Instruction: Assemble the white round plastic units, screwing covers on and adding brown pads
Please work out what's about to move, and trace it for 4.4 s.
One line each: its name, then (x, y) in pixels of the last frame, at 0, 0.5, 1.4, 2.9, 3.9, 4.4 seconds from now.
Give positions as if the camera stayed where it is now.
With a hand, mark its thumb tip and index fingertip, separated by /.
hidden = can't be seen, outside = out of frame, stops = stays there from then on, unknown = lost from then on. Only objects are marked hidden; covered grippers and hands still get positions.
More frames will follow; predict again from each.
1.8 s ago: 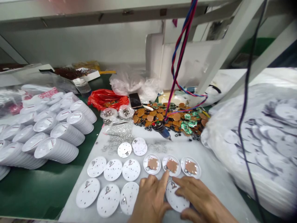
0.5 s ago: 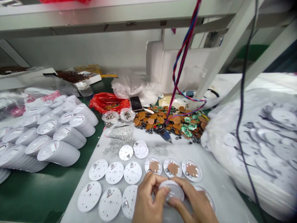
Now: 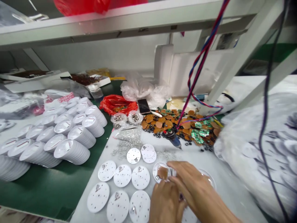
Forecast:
white round cover with holes: (148, 152) (146, 151) (159, 191) (157, 169) (159, 174) (156, 173)
left hand: (182, 202)/(182, 189) (136, 174)/(140, 165) (158, 176)/(154, 190) (155, 167)/(157, 161) (157, 170)/(158, 167) (144, 167)/(148, 165)
right hand: (173, 173)/(166, 167) (147, 157)/(144, 145) (165, 203)/(161, 191) (162, 178)/(157, 163) (157, 155)/(152, 150) (151, 152)/(147, 146)

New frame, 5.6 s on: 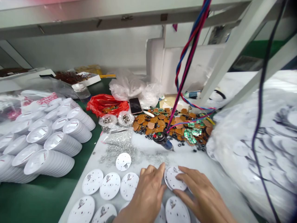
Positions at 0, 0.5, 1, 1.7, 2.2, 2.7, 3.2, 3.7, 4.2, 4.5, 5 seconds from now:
white round cover with holes: (176, 178) (176, 179) (176, 180) (175, 180) (173, 181) (188, 175) (193, 184) (173, 180) (168, 177) (169, 180) (164, 185)
round plastic base with brown board: (174, 180) (174, 180) (174, 180) (174, 180) (174, 180) (174, 180) (174, 180) (173, 181) (172, 182) (171, 182) (167, 183)
left hand: (163, 186)/(167, 165) (161, 179)/(168, 164) (160, 179)/(170, 165) (161, 179)/(169, 166) (169, 179)/(169, 170) (175, 192)/(180, 181) (178, 201)/(186, 168) (166, 189)/(170, 157) (168, 185)/(171, 162) (169, 181)/(173, 172) (164, 171)/(165, 176)
right hand: (177, 186)/(177, 178) (176, 188)/(179, 179) (175, 188)/(179, 178) (174, 188)/(177, 180) (174, 192)/(170, 174) (194, 184)/(195, 166) (199, 193)/(199, 175) (176, 190)/(175, 175) (172, 187)/(169, 171) (176, 177)/(172, 171) (167, 181)/(164, 177)

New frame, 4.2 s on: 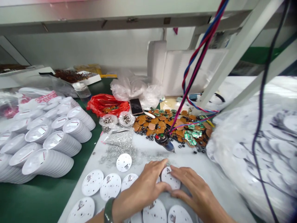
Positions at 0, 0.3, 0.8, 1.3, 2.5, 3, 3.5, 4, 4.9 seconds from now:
white round cover with holes: (124, 162) (124, 162) (124, 162) (124, 162) (120, 162) (122, 155) (127, 158) (152, 171) (203, 185)
left hand: (169, 186)/(172, 163) (171, 182)/(175, 173) (166, 172)/(167, 177) (170, 182)/(171, 177) (108, 165)/(115, 151) (112, 152)/(119, 152) (126, 155)/(126, 147) (150, 167)/(149, 167) (186, 188)/(188, 167)
right hand: (174, 189)/(170, 173) (178, 179)/(174, 172) (169, 182)/(165, 178) (172, 184)/(166, 168) (126, 164)/(121, 159) (130, 152)/(126, 154) (143, 166)/(141, 156) (152, 180)/(151, 169) (202, 194)/(200, 183)

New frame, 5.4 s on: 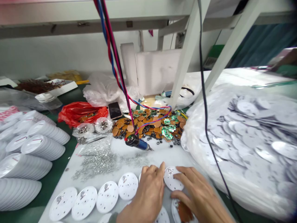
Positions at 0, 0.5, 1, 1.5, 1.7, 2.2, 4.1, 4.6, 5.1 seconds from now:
white round cover with holes: (174, 178) (169, 177) (161, 180) (162, 179) (162, 177) (165, 179) (168, 180) stops
white round cover with holes: hidden hidden hidden hidden hidden hidden (173, 204) (186, 217) (186, 218)
left hand: (161, 182)/(166, 164) (162, 173)/(167, 165) (163, 176)/(161, 183) (160, 184)/(160, 179) (160, 180)/(159, 177) (164, 182)/(165, 164) (173, 214)/(169, 206) (163, 220)/(173, 187) outside/(175, 187)
right hand: (174, 188)/(174, 178) (171, 184)/(171, 164) (164, 180)/(163, 184) (162, 182)/(162, 180) (162, 181)/(161, 179) (184, 192)/(176, 174) unknown

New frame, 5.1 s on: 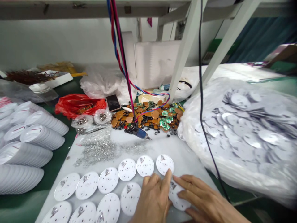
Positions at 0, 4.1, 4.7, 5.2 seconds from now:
white round cover with holes: (180, 194) (174, 185) stops
blue and black electric screwdriver: (137, 131) (161, 128) (167, 141) (179, 142)
left hand: (162, 201)/(171, 170) (151, 152)/(151, 154) (158, 165)/(157, 166) (160, 164)/(161, 168)
right hand: (185, 204)/(176, 200) (161, 125)/(156, 128) (192, 123)/(164, 142) (201, 118)/(173, 143)

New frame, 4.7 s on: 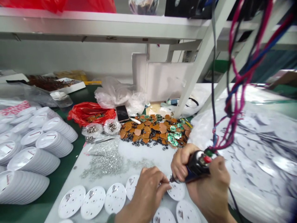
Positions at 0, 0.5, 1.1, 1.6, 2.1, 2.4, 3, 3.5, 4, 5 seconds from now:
blue and black electric screwdriver: (194, 167) (204, 169) (206, 170) (214, 178) (205, 176) (205, 177) (177, 155) (195, 160) (193, 161) (182, 164)
left hand: (169, 186)/(168, 187) (171, 185)/(173, 190) (174, 186)/(175, 191) (185, 208)/(181, 195) (182, 202)/(181, 195) (182, 202)/(181, 195) (157, 181)/(162, 182) (165, 176)/(164, 179) (168, 180)/(168, 185) (183, 209)/(174, 194)
right hand: (220, 153)/(186, 166) (224, 146)/(196, 168) (229, 151)/(197, 170) (230, 160)/(203, 178) (215, 159)/(194, 176) (220, 160)/(195, 179) (188, 142)/(170, 156) (217, 143)/(189, 161) (214, 142)/(187, 163) (191, 149)/(173, 167)

